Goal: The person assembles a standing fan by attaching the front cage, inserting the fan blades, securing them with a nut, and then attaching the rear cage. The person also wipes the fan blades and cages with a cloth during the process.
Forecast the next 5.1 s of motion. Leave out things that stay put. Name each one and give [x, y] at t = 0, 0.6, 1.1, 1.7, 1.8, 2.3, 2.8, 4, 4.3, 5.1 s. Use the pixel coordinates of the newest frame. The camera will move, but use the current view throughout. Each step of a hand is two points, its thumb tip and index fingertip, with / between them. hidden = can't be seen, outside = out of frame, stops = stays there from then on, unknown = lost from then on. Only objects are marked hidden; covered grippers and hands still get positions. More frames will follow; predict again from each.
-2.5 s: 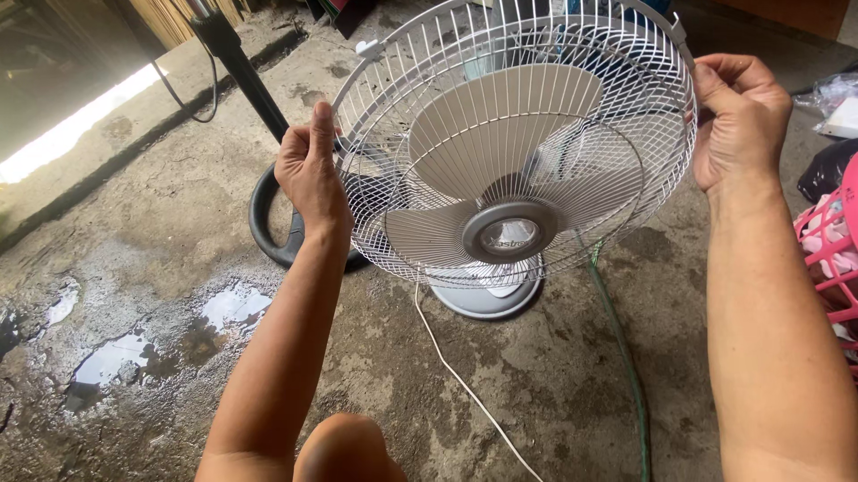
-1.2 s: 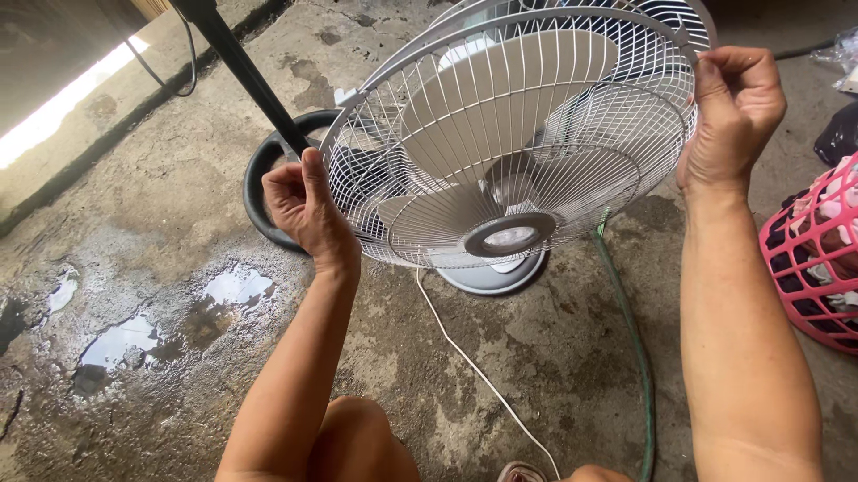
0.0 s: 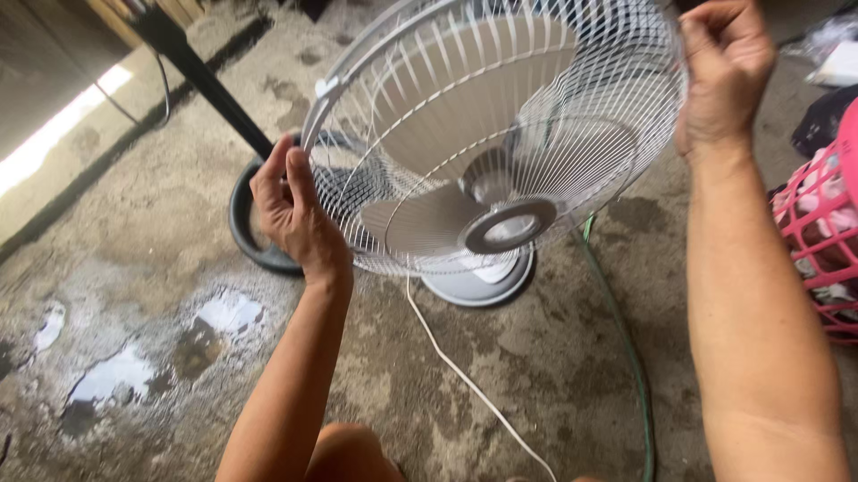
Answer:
white wire front fan grille: [493, 141] [497, 146] [491, 152] [490, 155] [488, 157] [505, 163] [510, 150] [519, 135] [515, 140] [512, 140]
left hand: [296, 158]/[297, 147] [304, 141]/[311, 157] [304, 148]/[310, 166] [296, 147]/[303, 164] [298, 147]/[303, 165] [313, 150]/[316, 165] [317, 141]/[315, 148] [291, 221]/[308, 198] [331, 244]/[365, 228] [333, 240]/[369, 240]
right hand: [691, 17]/[700, 21] [680, 22]/[692, 20] [669, 21]/outside [666, 18]/outside [667, 21]/outside [647, 11]/[652, 4] outside [674, 20]/[682, 30] [663, 23]/[670, 31] [664, 23]/[666, 31]

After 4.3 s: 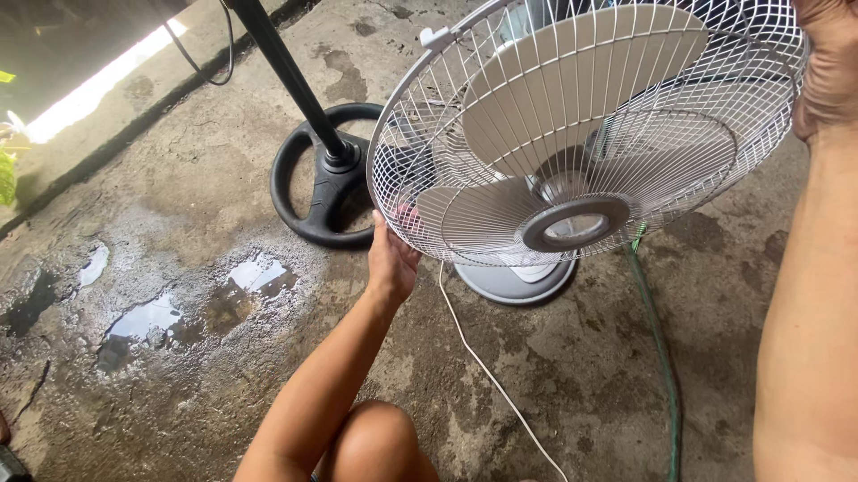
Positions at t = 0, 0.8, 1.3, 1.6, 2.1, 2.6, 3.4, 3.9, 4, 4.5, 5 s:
white wire front fan grille: [583, 123] [579, 124] [580, 128] [581, 130] [594, 113] [592, 115] [582, 134] [580, 131] [576, 135] [570, 136] [580, 143]
left hand: [372, 210]/[407, 200] [373, 207]/[408, 213] [389, 180]/[429, 206] [390, 178]/[427, 205] [387, 68]/[403, 51] [438, 15]/[444, 46] outside outside outside outside outside
right hand: [780, 7]/[785, 18] [781, 7]/[781, 17] [785, 11]/[782, 22] [790, 13]/[784, 24] outside outside outside outside/[786, 6] outside/[788, 3] [807, 12]/outside [811, 4]/outside

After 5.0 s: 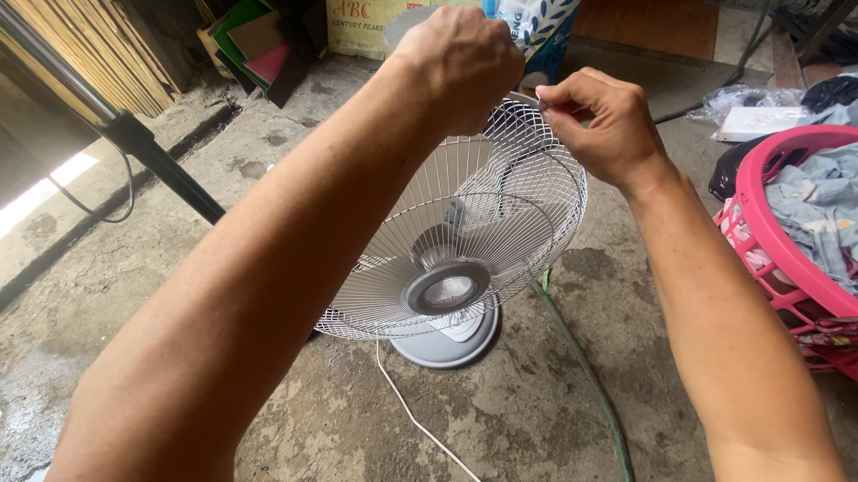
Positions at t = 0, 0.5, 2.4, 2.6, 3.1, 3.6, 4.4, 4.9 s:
white wire front fan grille: [432, 220] [435, 211] [441, 199] [439, 198] [432, 196] [440, 205] [430, 201] [432, 194]
left hand: [456, 97]/[462, 79] [454, 98]/[453, 83] [457, 133]/[447, 116] [459, 130]/[449, 115] [453, 127]/[443, 112] [454, 130]/[441, 114] [446, 122]/[433, 107] [449, 121]/[433, 106]
right hand: [543, 107]/[539, 98] [584, 156]/[565, 163] [565, 215]/[558, 220] [570, 216]/[559, 223] [565, 227]/[559, 223] [552, 241]/[551, 233] [549, 242]/[554, 233] [555, 238]/[545, 221]

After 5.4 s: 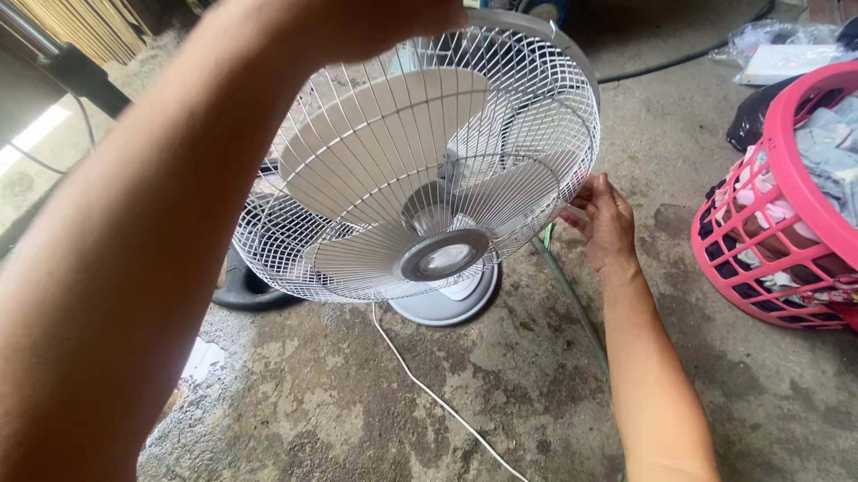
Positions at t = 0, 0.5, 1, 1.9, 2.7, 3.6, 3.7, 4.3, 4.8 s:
white wire front fan grille: [418, 161] [415, 159] [404, 179] [407, 176] [407, 178] [410, 185] [416, 184] [408, 169] [409, 175]
gray and white table fan: [430, 201] [411, 184] [404, 206] [408, 209] [401, 208] [383, 225] [391, 220] [385, 202] [373, 218]
right hand: [603, 177]/[580, 176] [577, 74]/[581, 41] [573, 46]/[578, 28] [554, 64]/[589, 25] [573, 60]/[569, 46] [558, 70]/[569, 42] [559, 69]/[573, 50] [618, 45]/[582, 64] [432, 48]/[439, 41]

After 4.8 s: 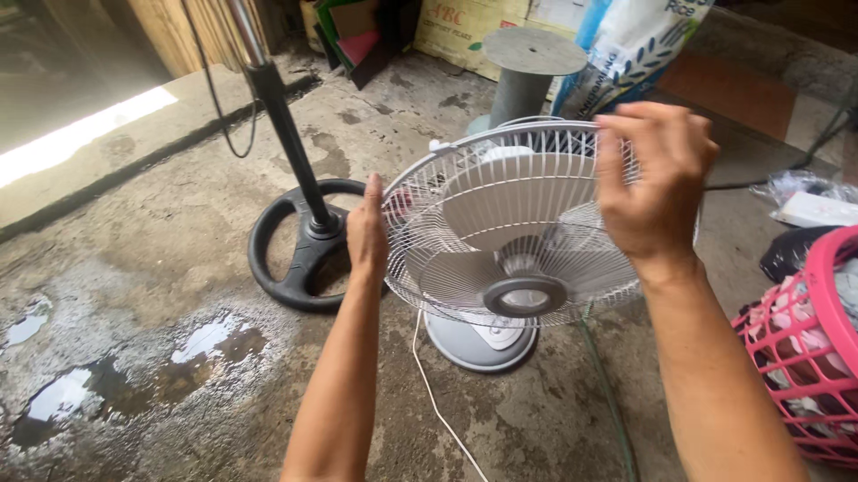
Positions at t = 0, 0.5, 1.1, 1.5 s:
left hand: [371, 179]/[399, 205] [363, 182]/[393, 205] [393, 165]/[409, 178] [419, 163]/[430, 175]
right hand: [609, 139]/[608, 134] [434, 168]/[430, 147] [701, 147]/[676, 174] [668, 130]/[629, 176]

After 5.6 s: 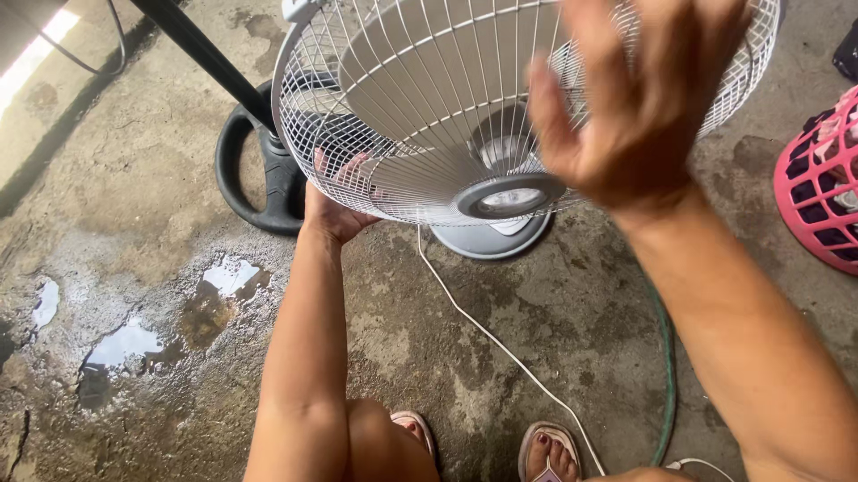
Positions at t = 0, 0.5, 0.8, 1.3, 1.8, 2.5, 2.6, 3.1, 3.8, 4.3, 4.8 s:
white wire front fan grille: [516, 94] [530, 109] [518, 106] [521, 104] [523, 93] [534, 99] [534, 98] [521, 116] [520, 102] [517, 117] [526, 115]
gray and white table fan: [504, 131] [519, 147] [513, 147] [515, 147] [516, 142] [510, 151] [513, 150] [507, 161] [499, 153] [518, 161] [519, 159]
left hand: [314, 150]/[368, 153] [258, 80]/[267, 59] [248, 73]/[257, 54] [244, 59]/[274, 40] [290, 55]/[282, 23] [415, 182]/[288, 16] [394, 166]/[297, 28] [302, 46]/[332, 61] [295, 38]/[315, 78] [311, 40]/[307, 94] [293, 12]/[291, 87]
right hand: [546, 90]/[560, 23] [817, 71]/[805, 20] [812, 61]/[766, 12] [814, 57]/[779, 10] [762, 17]/outside [677, 69]/outside [684, 69]/outside [678, 79]/outside [687, 74]/[756, 6] [661, 61]/outside [671, 45]/outside

